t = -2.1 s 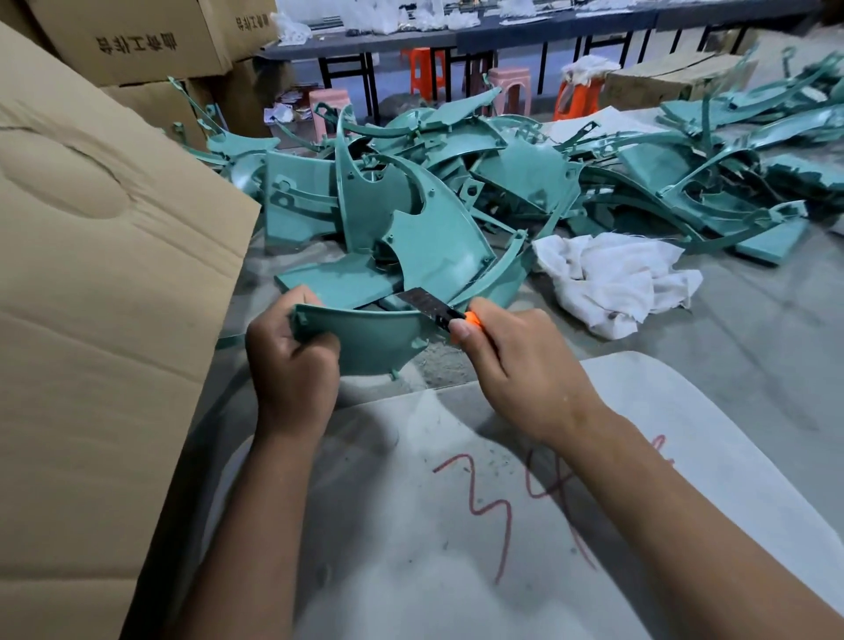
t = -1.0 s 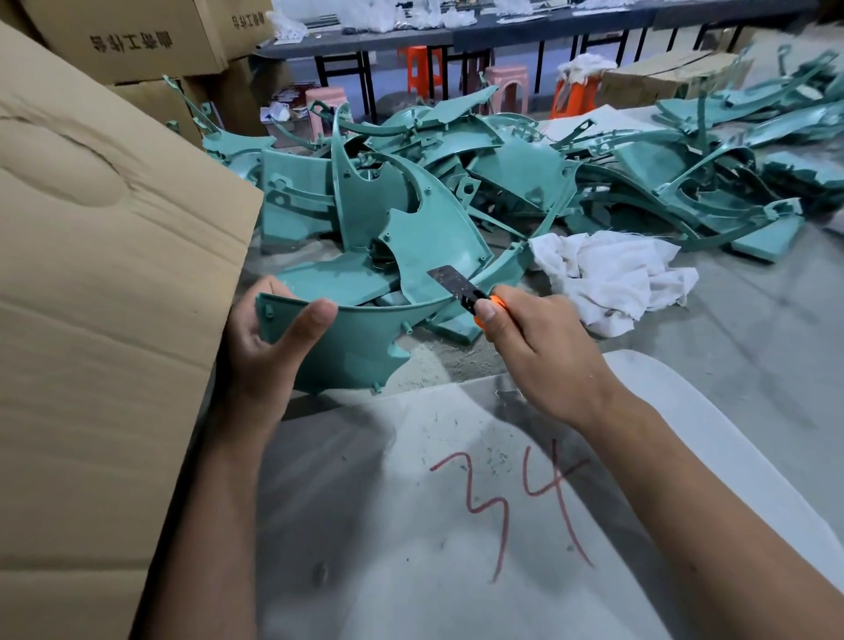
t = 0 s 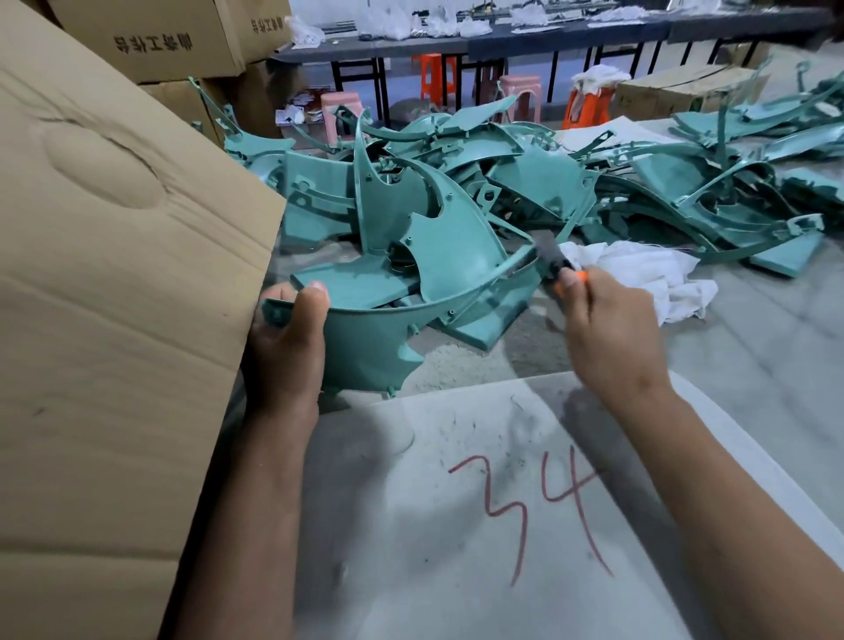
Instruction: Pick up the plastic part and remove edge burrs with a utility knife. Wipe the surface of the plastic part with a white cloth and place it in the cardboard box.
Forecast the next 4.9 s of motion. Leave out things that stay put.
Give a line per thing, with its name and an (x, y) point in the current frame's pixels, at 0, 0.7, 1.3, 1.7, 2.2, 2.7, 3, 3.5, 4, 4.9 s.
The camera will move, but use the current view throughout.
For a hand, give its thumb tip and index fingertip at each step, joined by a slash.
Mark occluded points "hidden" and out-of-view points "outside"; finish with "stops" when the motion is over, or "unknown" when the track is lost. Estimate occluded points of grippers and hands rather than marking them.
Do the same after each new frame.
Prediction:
teal plastic part: (365, 346) (380, 344) (398, 324) (401, 332) (423, 345) (409, 333) (395, 341) (407, 351) (387, 334) (424, 346)
orange utility knife: (572, 278) (604, 298) (654, 354) stops
white cloth: (646, 274) (646, 274) (599, 282) (538, 253) (535, 262) (562, 262) (594, 260) (575, 270) (588, 269) (533, 262)
left hand: (313, 288)/(303, 326) (337, 277)/(315, 330) (339, 287)/(369, 298) (348, 301)/(375, 307) (388, 298)/(396, 302) (378, 306)/(399, 322) (362, 308)/(378, 317) (378, 314)/(399, 332) (360, 308)/(384, 323) (380, 327)/(396, 316)
right hand: (562, 269)/(566, 313) (577, 286)/(598, 318) (609, 305)/(618, 278) (512, 297)/(524, 279) (473, 293)/(467, 293) (565, 270)/(568, 274) (573, 255)/(565, 254) (518, 273)/(513, 267) (555, 274)/(545, 260) (493, 308)/(481, 286)

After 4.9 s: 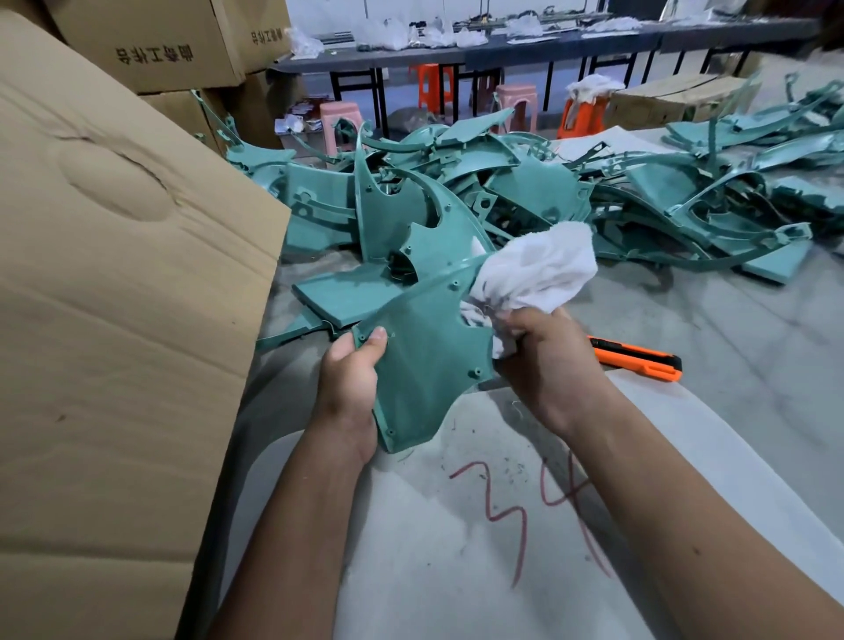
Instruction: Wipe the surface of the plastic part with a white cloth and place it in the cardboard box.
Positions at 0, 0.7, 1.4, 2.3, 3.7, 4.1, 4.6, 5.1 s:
teal plastic part: (425, 354) (439, 360) (404, 334) (425, 329) (423, 335) (435, 341) (387, 327) (410, 314)
white cloth: (530, 274) (507, 304) (505, 297) (492, 320) (499, 288) (502, 302) (518, 288) (480, 322)
left hand: (382, 335)/(397, 324) (384, 320)/(411, 325) (343, 305)/(359, 327) (372, 320)/(404, 332) (360, 294)/(372, 323) (375, 296)/(387, 319) (320, 290)/(332, 321) (348, 288)/(366, 300)
right hand: (492, 316)/(480, 295) (474, 326)/(467, 303) (499, 293)/(471, 290) (469, 302)/(484, 352) (482, 289)/(453, 313) (486, 288)/(453, 291) (510, 283)/(498, 287) (465, 303)/(466, 347)

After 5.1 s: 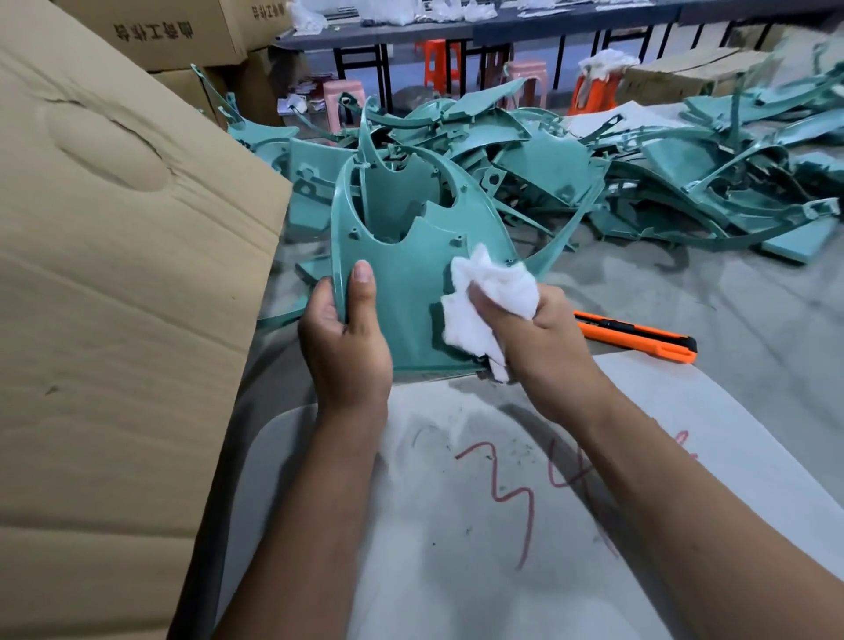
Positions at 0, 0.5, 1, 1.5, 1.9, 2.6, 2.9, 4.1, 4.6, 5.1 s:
teal plastic part: (415, 293) (438, 271) (440, 267) (436, 255) (432, 249) (452, 224) (543, 211) (461, 348) (426, 329) (418, 310)
white cloth: (488, 301) (526, 289) (518, 288) (482, 310) (489, 305) (506, 307) (596, 288) (529, 303) (509, 305) (526, 317)
left hand: (351, 265)/(370, 278) (383, 276)/(396, 266) (446, 307)/(444, 287) (426, 306)/(415, 284) (428, 299)/(415, 278) (372, 279)/(381, 275) (286, 282)/(328, 277) (425, 293)/(442, 320) (401, 321)/(391, 308) (382, 304)/(376, 295)
right hand: (472, 281)/(473, 326) (536, 250)/(502, 292) (520, 259)/(516, 313) (481, 306)/(482, 321) (485, 284)/(487, 324) (504, 294)/(497, 315) (598, 259)/(588, 270) (507, 315)/(501, 314) (477, 320)/(478, 312) (488, 302)/(478, 322)

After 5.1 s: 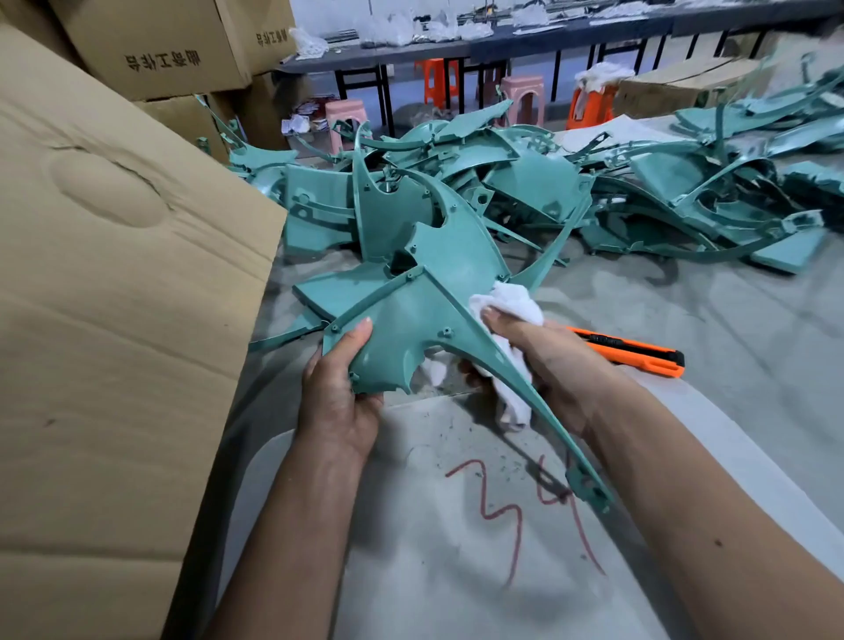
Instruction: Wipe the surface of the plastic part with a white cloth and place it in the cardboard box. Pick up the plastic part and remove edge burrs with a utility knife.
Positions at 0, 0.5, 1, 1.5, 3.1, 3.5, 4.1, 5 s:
teal plastic part: (458, 253) (458, 253) (458, 253) (458, 253) hidden hidden (455, 228) (366, 280)
white cloth: (508, 337) (495, 385) (472, 364) (523, 293) (303, 452) (303, 452) (303, 452) (498, 418)
left hand: (374, 324)/(370, 314) (394, 325)/(394, 320) (383, 331)/(405, 322) (398, 331)/(405, 326) unknown
right hand: (476, 320)/(467, 340) (463, 355)/(455, 359) (443, 358)/(441, 333) (526, 272)/(479, 298) unknown

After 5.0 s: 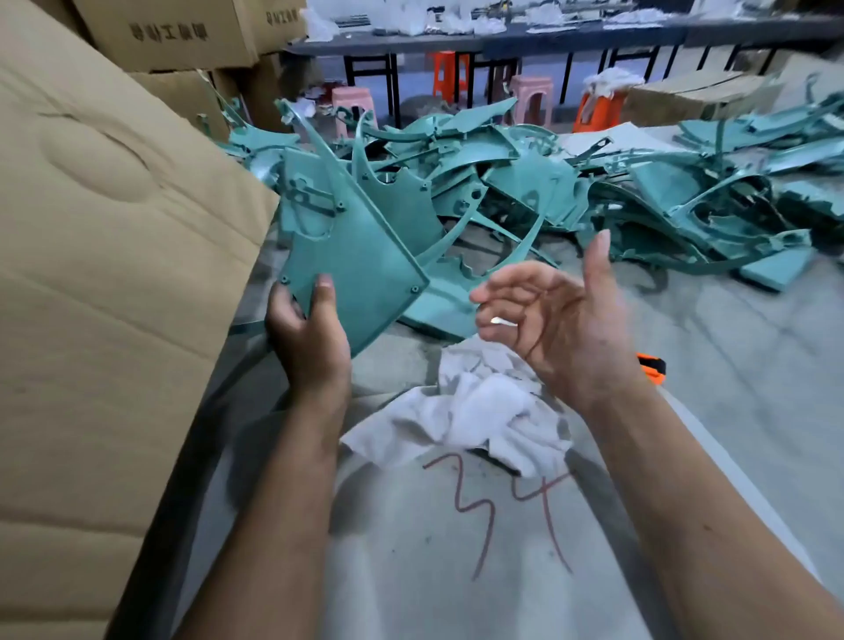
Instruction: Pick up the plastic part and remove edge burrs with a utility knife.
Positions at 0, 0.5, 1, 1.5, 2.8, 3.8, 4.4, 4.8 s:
teal plastic part: (356, 271) (374, 286) (385, 320) (384, 326) (393, 273) (385, 290) (391, 296) (381, 286)
orange utility knife: (650, 368) (650, 368) (602, 357) (451, 342) (452, 325) (471, 323) (487, 311) (472, 326)
white cloth: (468, 412) (456, 490) (459, 500) stops
left hand: (321, 281)/(317, 270) (336, 280)/(340, 289) (350, 272)/(326, 327) (350, 275)/(320, 329) (402, 294)/(397, 292) (397, 306)/(392, 311) (402, 309)/(395, 314) (396, 303)/(386, 303)
right hand: (584, 236)/(491, 290) (458, 398)/(452, 385) (542, 325)/(566, 322) (417, 351)/(446, 343) (429, 285)/(439, 316) (457, 314)/(485, 337) (481, 302)/(506, 329) (462, 323)/(491, 345)

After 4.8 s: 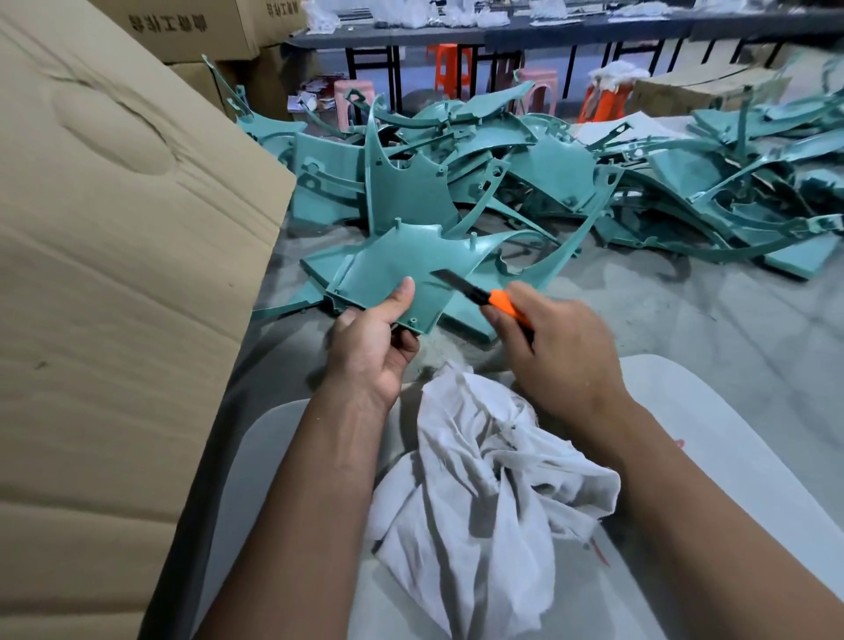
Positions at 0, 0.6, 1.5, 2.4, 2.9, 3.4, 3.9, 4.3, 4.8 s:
teal plastic part: (398, 271) (401, 252) (414, 259) (399, 246) (423, 257) (403, 259) (386, 255) (372, 247) (379, 309)
orange utility knife: (508, 306) (475, 332) (601, 266) (590, 260) (625, 279) (600, 287) (591, 266) (610, 252) (531, 301)
left hand: (416, 288)/(403, 289) (412, 274)/(395, 263) (406, 284)/(404, 257) (401, 272)/(386, 245) (416, 280)/(409, 254) (383, 262)/(391, 249) (353, 264)/(375, 258) (350, 257)/(352, 240) (334, 304)/(329, 288)
right hand: (487, 307)/(517, 330) (455, 330)/(489, 347) (584, 254)/(590, 296) (563, 251)/(571, 293) (583, 247)/(581, 266) (572, 245)/(573, 278) (577, 254)/(585, 304) (600, 248)/(595, 275) (519, 299)/(524, 307)

